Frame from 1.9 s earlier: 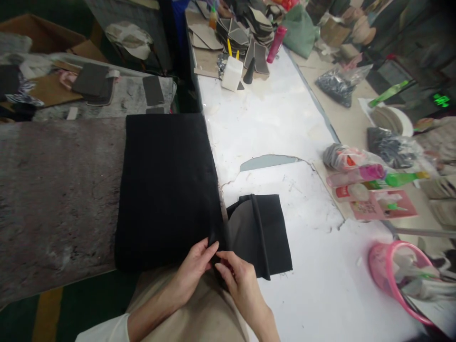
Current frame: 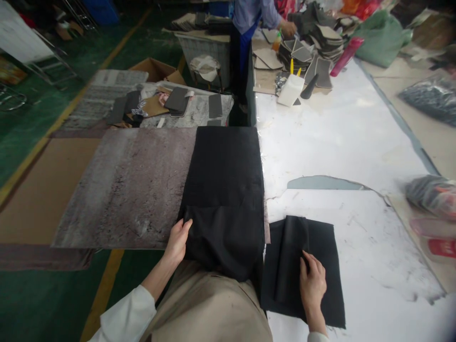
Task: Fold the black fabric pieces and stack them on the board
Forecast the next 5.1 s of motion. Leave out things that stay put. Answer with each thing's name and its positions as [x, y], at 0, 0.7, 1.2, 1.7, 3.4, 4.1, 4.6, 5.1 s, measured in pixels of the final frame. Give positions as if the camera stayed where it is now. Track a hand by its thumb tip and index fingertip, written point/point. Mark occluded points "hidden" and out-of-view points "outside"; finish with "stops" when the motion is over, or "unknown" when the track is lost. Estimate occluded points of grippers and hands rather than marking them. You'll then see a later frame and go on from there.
black fabric piece: [223, 239] [222, 238] [221, 236] [217, 232] [234, 240] [265, 283] [212, 245] [217, 234]
left hand: [194, 219]/[195, 216] [196, 221]/[195, 216] [193, 225]/[191, 217] [184, 212]/[183, 210] [236, 288]/[242, 269] [234, 278]/[233, 270] [187, 214]/[186, 214] [190, 206]/[188, 205]
right hand: [303, 261]/[304, 253] [267, 226]/[267, 220] [253, 216]/[255, 217] [252, 202]/[253, 205] [226, 269]/[227, 254] unknown

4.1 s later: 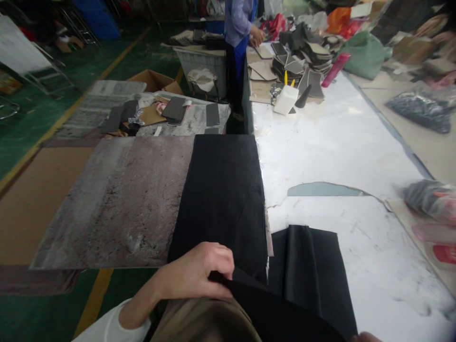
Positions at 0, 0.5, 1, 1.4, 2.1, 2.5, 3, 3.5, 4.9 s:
black fabric piece: [274, 309] [212, 261] [217, 247] [215, 244] [216, 241] [216, 241] [219, 240] stops
left hand: [238, 304]/[236, 294] [184, 228]/[183, 227] [187, 218]/[186, 216] [184, 216]/[183, 218] [185, 218]/[178, 223] [185, 217]/[178, 222] [185, 215]/[177, 224] [185, 213]/[178, 223] [196, 221]/[193, 208]

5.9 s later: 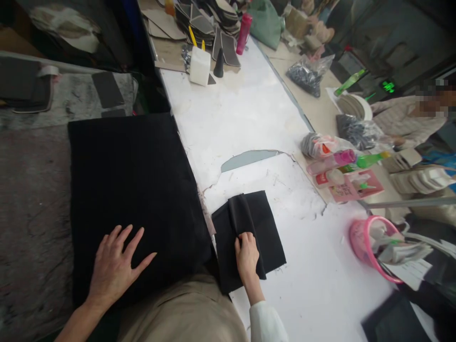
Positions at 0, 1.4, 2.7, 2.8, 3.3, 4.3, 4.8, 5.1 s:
black fabric piece: [244, 228] [258, 280] [256, 287] [260, 290] [253, 274] [262, 275] [257, 275] [258, 282]
left hand: [152, 251]/[143, 229] [238, 260]/[238, 257] [251, 300]/[252, 281] [257, 296]/[253, 278] [219, 252]/[214, 255] [214, 248]/[212, 244] [211, 253]/[208, 247] [195, 274]/[197, 277]
right hand: [238, 237]/[238, 238] [274, 266]/[260, 262] unknown

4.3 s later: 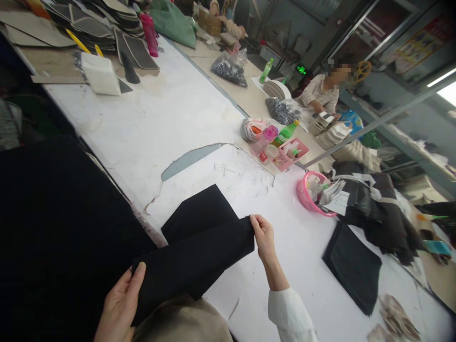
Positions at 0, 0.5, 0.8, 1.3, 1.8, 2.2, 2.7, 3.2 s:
black fabric piece: [194, 264] [196, 265] [198, 270] [82, 326] [59, 312] [59, 310] [60, 307] [65, 302]
left hand: [145, 261]/[150, 258] [149, 268]/[151, 263] [112, 301]/[125, 301] outside outside outside outside outside
right hand: [252, 216]/[249, 224] [254, 217]/[249, 223] [252, 222]/[252, 226] [144, 225]/[153, 233] [124, 224]/[134, 229] [121, 224]/[136, 228] [118, 226]/[136, 227] [120, 225]/[139, 225]

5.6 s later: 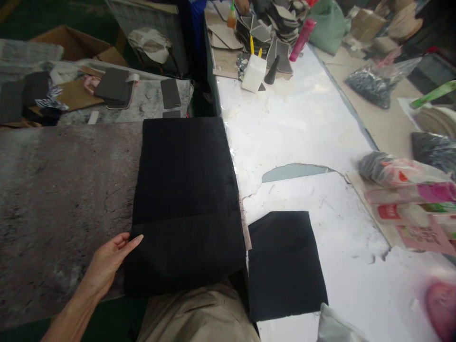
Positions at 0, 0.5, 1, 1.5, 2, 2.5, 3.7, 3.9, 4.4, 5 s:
left hand: [145, 238]/[140, 235] [144, 237]/[141, 235] [144, 239]/[138, 236] [142, 240]/[137, 236] [136, 236]/[137, 238] [103, 237]/[132, 235] [136, 240]/[131, 249] [136, 239]/[133, 247] [135, 240]/[133, 247] [134, 237]/[132, 242]

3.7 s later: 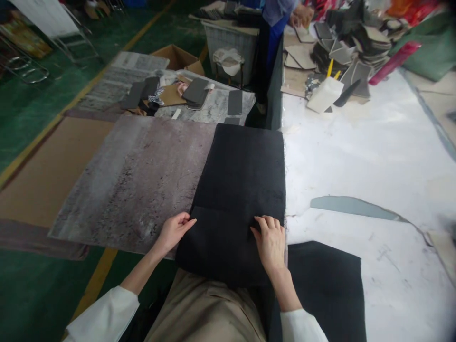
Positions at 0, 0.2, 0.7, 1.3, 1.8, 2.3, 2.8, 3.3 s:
right hand: [255, 227]/[255, 219] [255, 227]/[257, 225] [273, 228]/[273, 230] [274, 221]/[276, 226] [273, 219]/[276, 224] unknown

